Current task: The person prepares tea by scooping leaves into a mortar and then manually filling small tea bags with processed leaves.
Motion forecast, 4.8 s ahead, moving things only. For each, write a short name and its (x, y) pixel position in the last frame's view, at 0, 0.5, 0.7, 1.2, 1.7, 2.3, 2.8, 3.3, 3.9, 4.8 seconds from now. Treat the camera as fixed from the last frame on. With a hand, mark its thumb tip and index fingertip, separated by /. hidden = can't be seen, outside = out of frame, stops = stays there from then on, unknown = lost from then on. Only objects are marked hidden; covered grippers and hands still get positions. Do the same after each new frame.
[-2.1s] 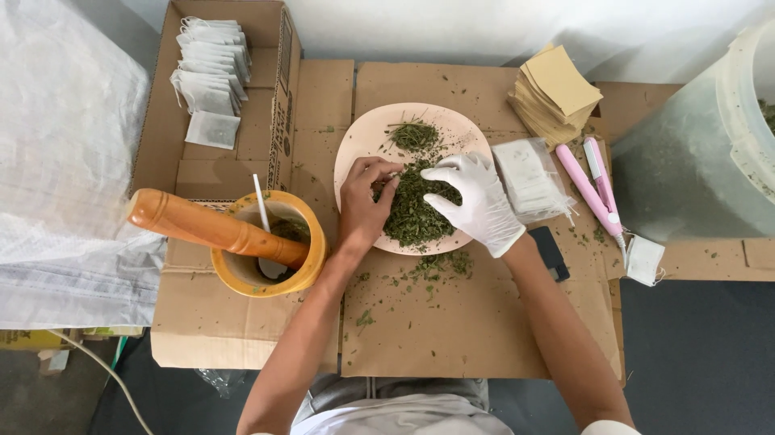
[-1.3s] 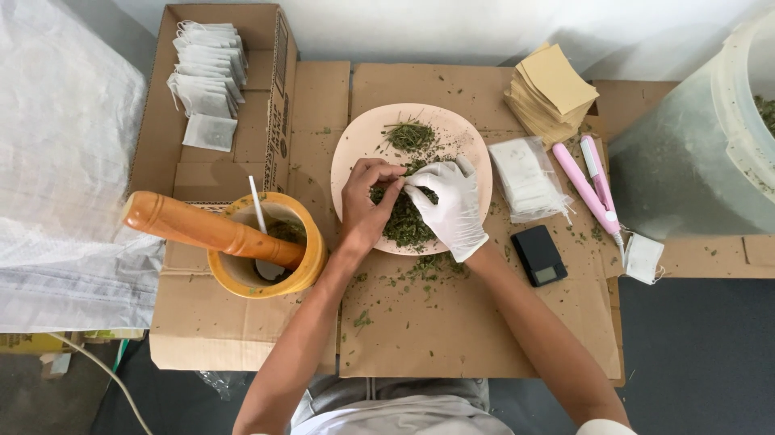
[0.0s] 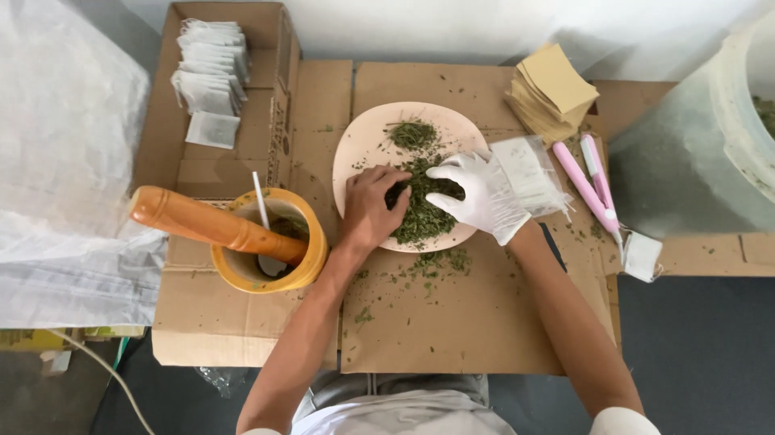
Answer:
left hand: (405, 190)/(410, 178) (407, 191)/(411, 180) (406, 190)/(411, 179) (422, 197)/(424, 193) (418, 192)/(417, 193) (412, 183)/(406, 160) (410, 185)/(411, 167) (385, 175)/(397, 156) (392, 174)/(401, 158) (407, 189)/(417, 181)
right hand: (430, 196)/(431, 178) (443, 203)/(440, 188) (443, 194)/(443, 193) (434, 188)/(433, 186) (438, 184)/(431, 182) (425, 155)/(424, 154) (417, 130)/(413, 116) (406, 215)/(403, 185) (442, 205)/(447, 169) (440, 196)/(431, 177)

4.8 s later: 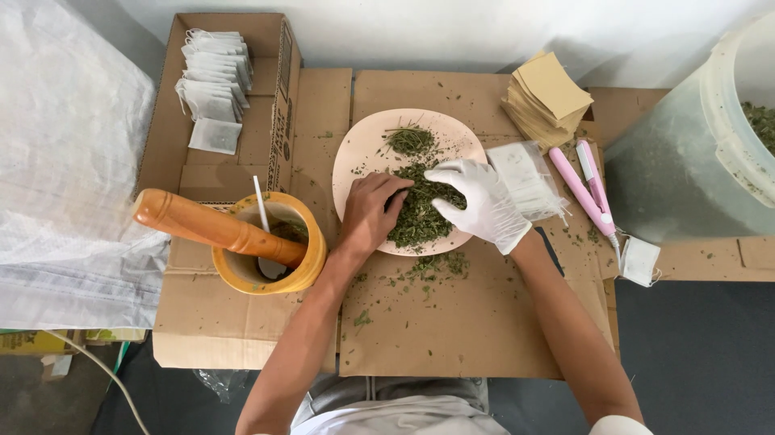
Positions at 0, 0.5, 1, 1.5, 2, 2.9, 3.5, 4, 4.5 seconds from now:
left hand: (403, 192)/(412, 184) (403, 194)/(414, 185) (404, 193)/(413, 185) (405, 193)/(412, 185) (408, 195)/(414, 188) (404, 194)/(409, 182) (371, 175)/(373, 148) (375, 175)/(382, 155) (413, 196)/(413, 187)
right hand: (435, 198)/(426, 180) (423, 200)/(419, 181) (419, 194)/(418, 185) (433, 175)/(428, 175) (418, 130)/(414, 117) (431, 191)/(422, 175) (408, 199)/(409, 186) (398, 193)/(401, 192) (425, 184)/(419, 177)

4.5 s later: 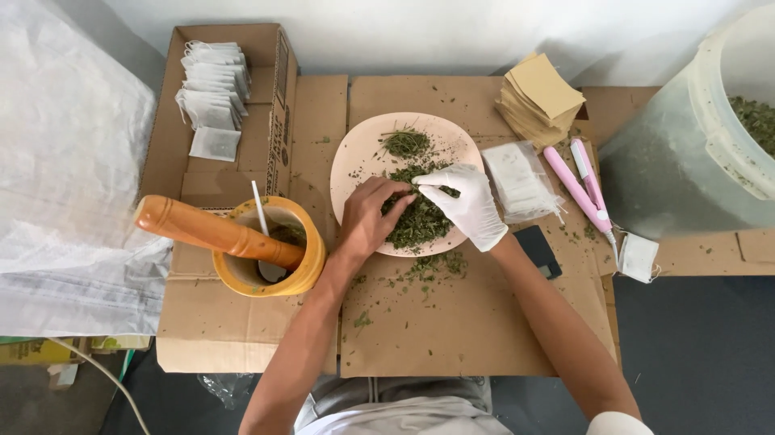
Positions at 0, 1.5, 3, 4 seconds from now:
left hand: (409, 198)/(409, 189) (413, 198)/(409, 186) (406, 195)/(407, 178) (391, 189)/(404, 178)
right hand: (420, 186)/(415, 178) (417, 182)/(415, 177) (415, 193)/(412, 174) (429, 193)/(429, 186)

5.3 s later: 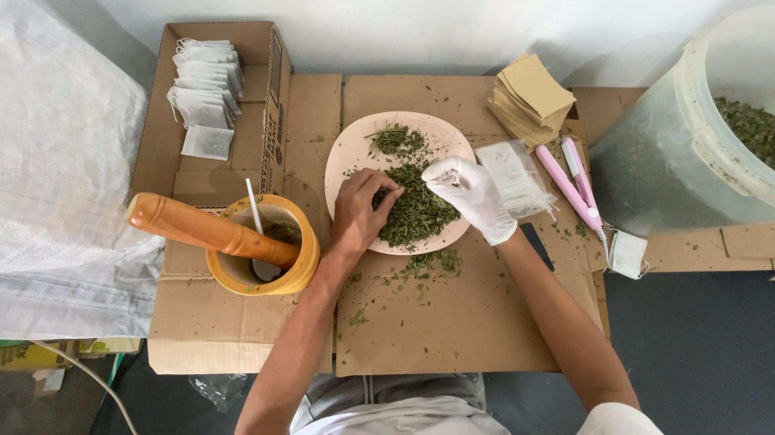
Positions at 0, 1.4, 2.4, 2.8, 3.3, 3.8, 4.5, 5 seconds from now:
left hand: (398, 189)/(396, 189) (394, 181)/(380, 159) (403, 197)/(402, 183) (405, 195)/(406, 188) (402, 195)/(405, 188) (404, 195)/(405, 189) (411, 201)/(411, 198) (408, 199)/(408, 197)
right hand: (423, 184)/(424, 173) (391, 133)/(391, 123) (421, 189)/(414, 179) (422, 189)/(420, 182) (436, 196)/(436, 184) (436, 192)/(437, 180) (423, 188)/(419, 176) (418, 188)/(414, 184)

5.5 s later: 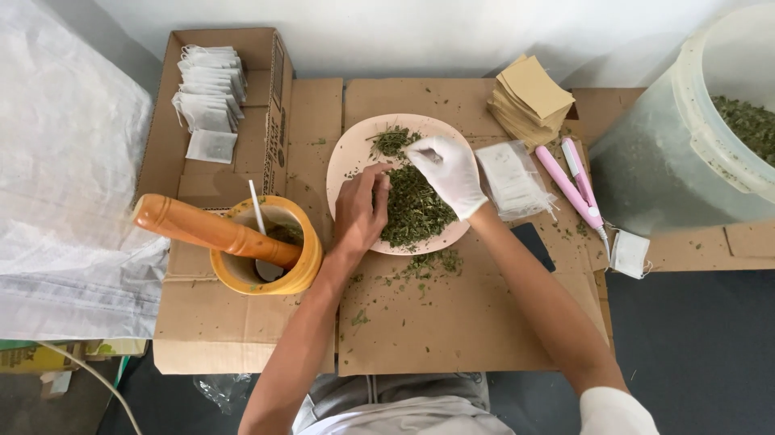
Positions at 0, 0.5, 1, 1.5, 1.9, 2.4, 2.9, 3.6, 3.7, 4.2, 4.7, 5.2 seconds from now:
left hand: (387, 179)/(391, 168) (387, 181)/(390, 170) (391, 183)/(395, 176) (401, 198)/(398, 189) (398, 195)/(399, 193) (399, 196)/(399, 189) (406, 197)/(407, 186) (406, 195)/(404, 189) (405, 196)/(404, 191) (400, 187)/(401, 186) (385, 179)/(380, 161) (383, 179)/(383, 167)
right hand: (408, 153)/(407, 148) (393, 123)/(391, 115) (409, 195)/(410, 181) (426, 186)/(417, 174) (427, 191)/(425, 180) (432, 184)/(426, 176) (412, 197)/(410, 188) (414, 194)/(412, 184) (410, 196)/(408, 187) (409, 195)/(405, 177) (402, 147)/(407, 142) (396, 135)/(406, 130)

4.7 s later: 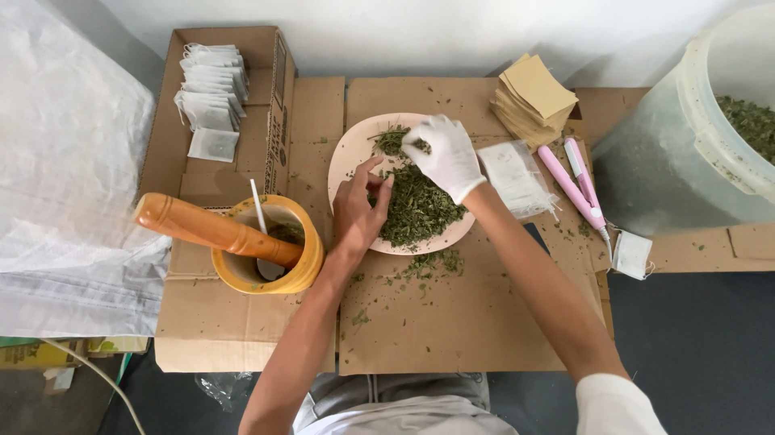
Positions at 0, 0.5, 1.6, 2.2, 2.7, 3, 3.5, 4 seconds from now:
left hand: (386, 180)/(381, 162) (384, 179)/(384, 168) (404, 202)/(404, 198) (408, 197)/(406, 195) (406, 197)/(405, 195) (405, 196)/(404, 194) (398, 187)/(398, 187) (398, 186)/(397, 186)
right hand: (403, 147)/(408, 143) (397, 135)/(407, 130) (418, 193)/(416, 184) (414, 194)/(412, 186) (444, 187)/(421, 161) (417, 192)/(414, 186) (429, 176)/(422, 168) (412, 179)/(416, 178)

